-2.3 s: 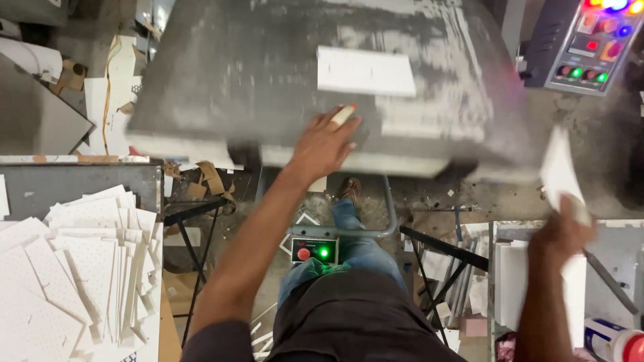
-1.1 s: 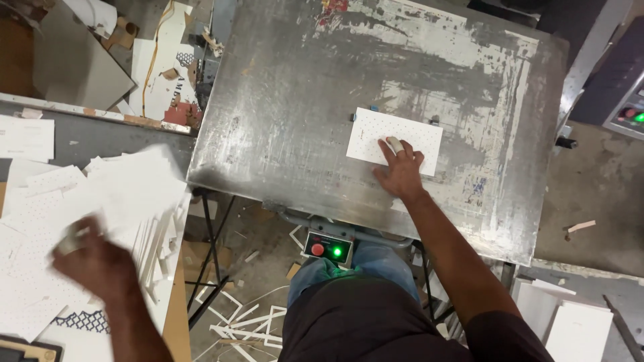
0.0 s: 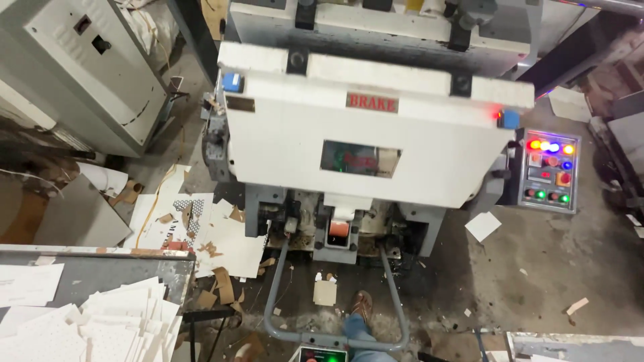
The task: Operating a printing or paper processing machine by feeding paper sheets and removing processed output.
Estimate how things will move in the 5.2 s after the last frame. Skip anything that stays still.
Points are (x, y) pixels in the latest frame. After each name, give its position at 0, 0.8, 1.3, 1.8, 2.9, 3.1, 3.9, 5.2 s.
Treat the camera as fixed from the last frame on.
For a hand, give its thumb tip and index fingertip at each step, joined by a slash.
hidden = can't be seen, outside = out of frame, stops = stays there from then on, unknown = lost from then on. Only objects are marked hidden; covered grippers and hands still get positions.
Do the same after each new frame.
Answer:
white paper sheet: hidden hidden (363, 184) (341, 280) hidden hidden hidden hidden
white paper sheet: hidden hidden (492, 221) (359, 221) (362, 211) (367, 166) hidden (358, 258)
white paper sheet: hidden hidden hidden hidden hidden outside outside (384, 231)

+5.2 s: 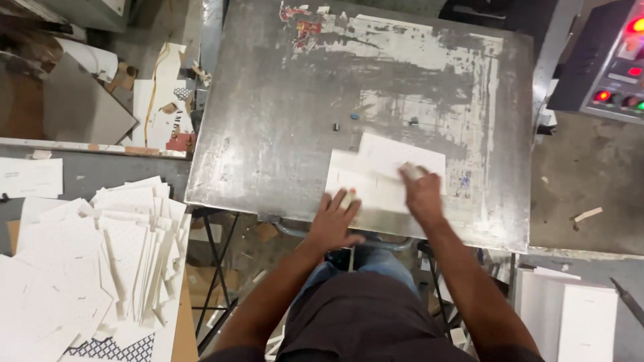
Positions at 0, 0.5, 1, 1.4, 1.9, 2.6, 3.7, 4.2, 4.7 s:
white paper sheet: (366, 183) (296, 217) (59, 259) hidden hidden hidden hidden hidden hidden
white paper sheet: (401, 161) (373, 148) (373, 153) (383, 80) hidden hidden (349, 208) (220, 214) (67, 280)
white paper sheet: (588, 324) (588, 324) (588, 324) (588, 324) (588, 324) (579, 329) (383, 161) (368, 153) (367, 144)
left hand: (358, 234)/(355, 200) (264, 232)/(277, 217) (82, 292)/(67, 285) (202, 264)/(184, 248) (266, 267)/(267, 252) (278, 246)/(282, 233) (335, 240)/(340, 217) (201, 239)/(202, 223) (125, 287)/(73, 283)
right hand: (411, 176)/(406, 168) (382, 172)/(374, 161) (367, 173)/(376, 147) (374, 103)/(384, 79) (512, 278)/(555, 278) (548, 330)/(557, 334) (386, 183)/(378, 170) (374, 176)/(367, 162) (358, 156)/(368, 131)

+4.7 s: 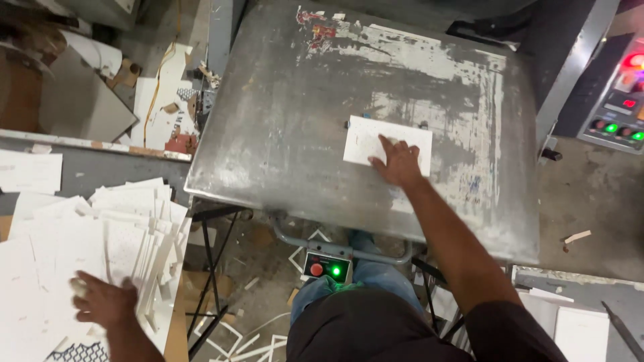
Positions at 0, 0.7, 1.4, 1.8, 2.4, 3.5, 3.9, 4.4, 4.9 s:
white paper sheet: (387, 146) hidden hidden hidden (395, 175) (62, 246) hidden hidden hidden
white paper sheet: (582, 336) (582, 336) (587, 358) (628, 345) (437, 160) (395, 149) (427, 49) stops
left hand: (127, 279)/(75, 272) (259, 275)/(259, 260) (272, 258)/(272, 243) (318, 218)/(328, 208) (380, 225)/(374, 189) (97, 274)/(63, 267) (221, 264)/(210, 254) (278, 268)/(280, 253) (281, 258)/(283, 241)
right hand: (372, 159)/(383, 135) (497, 248)/(512, 245) (558, 359)/outside outside (436, 180)/(433, 170) (378, 170)/(386, 146) (439, 128)/(448, 113) (530, 328)/(586, 338) (551, 348)/(563, 357)

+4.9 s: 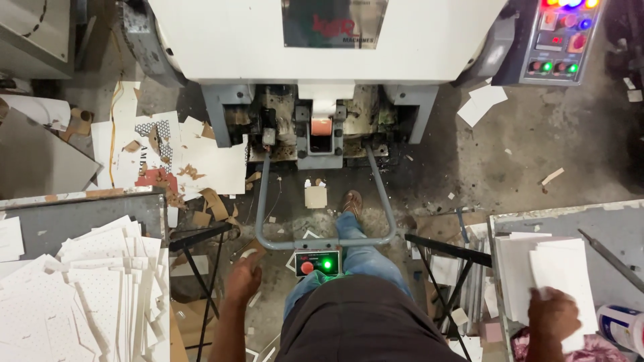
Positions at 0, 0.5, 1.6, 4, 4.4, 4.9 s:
white paper sheet: (333, 30) (333, 30) (270, 224) hidden hidden hidden
white paper sheet: (560, 292) (593, 246) (337, 144) hidden (341, 136) (315, 214)
white paper sheet: hidden (554, 278) (554, 278) (547, 281) (504, 172) (343, 153)
left hand: (258, 268)/(257, 251) (298, 195)/(309, 179) (251, 255)/(264, 233) unknown
right hand: (536, 293)/(548, 298) (590, 279)/(593, 268) (343, 168)/(333, 156) (548, 294)/(548, 290) (506, 203)/(504, 193) (344, 175)/(336, 162)

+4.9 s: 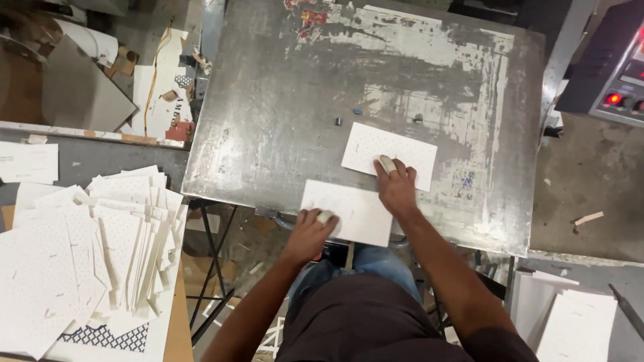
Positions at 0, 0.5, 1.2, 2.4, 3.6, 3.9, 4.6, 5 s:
white paper sheet: (346, 212) (206, 197) (48, 259) hidden hidden hidden hidden hidden
white paper sheet: (389, 156) (386, 144) (403, 31) hidden (336, 211) (248, 190) (85, 252) hidden
white paper sheet: hidden hidden (571, 347) (568, 342) (382, 141) (386, 134) (392, 82) hidden
left hand: (327, 237)/(335, 217) (176, 224)/(181, 208) (175, 259)/(151, 245) (270, 238)/(270, 222) (307, 226)/(317, 213) (220, 218)/(228, 196) (149, 274)/(104, 270) (207, 252)/(193, 236)
right hand: (384, 177)/(378, 163) (379, 167)/(373, 151) (387, 82)/(396, 59) (538, 342)/(542, 345) (384, 169)/(375, 152) (386, 162)/(379, 143) (378, 91)/(391, 68) (437, 167)/(441, 163)

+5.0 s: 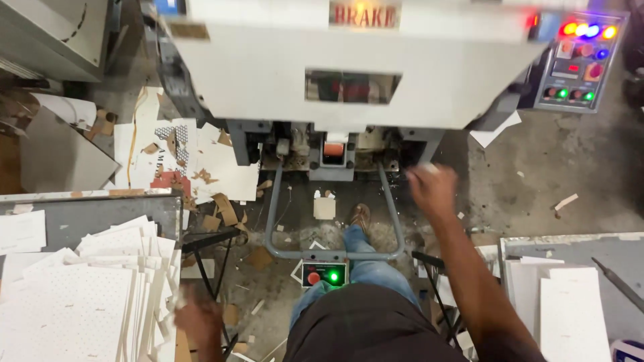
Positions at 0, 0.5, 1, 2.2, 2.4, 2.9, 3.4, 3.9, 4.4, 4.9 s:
white paper sheet: hidden hidden hidden (306, 240) (238, 232) (87, 313) hidden hidden hidden hidden
white paper sheet: (571, 320) (585, 320) (590, 316) (357, 159) (358, 160) (359, 152) hidden hidden hidden (372, 87)
white paper sheet: hidden hidden hidden hidden hidden (583, 311) (583, 311) (590, 317) (599, 308) (626, 279)
left hand: (207, 301)/(191, 287) (269, 300)/(268, 288) (309, 226)/(311, 212) (286, 256)/(300, 236) (214, 255)/(226, 229) (133, 325)/(101, 326) (139, 314)/(111, 324) (252, 266)/(248, 251) (278, 249)/(280, 234) (361, 146)/(365, 124)
right hand: (412, 175)/(414, 171) (550, 324)/(569, 334) (558, 321)/(565, 332) (367, 183)/(353, 170) (365, 182)/(354, 168) (344, 165)/(355, 138) (448, 172)/(456, 170) (559, 333)/(564, 343) (563, 319)/(574, 328) (615, 280)/(605, 285)

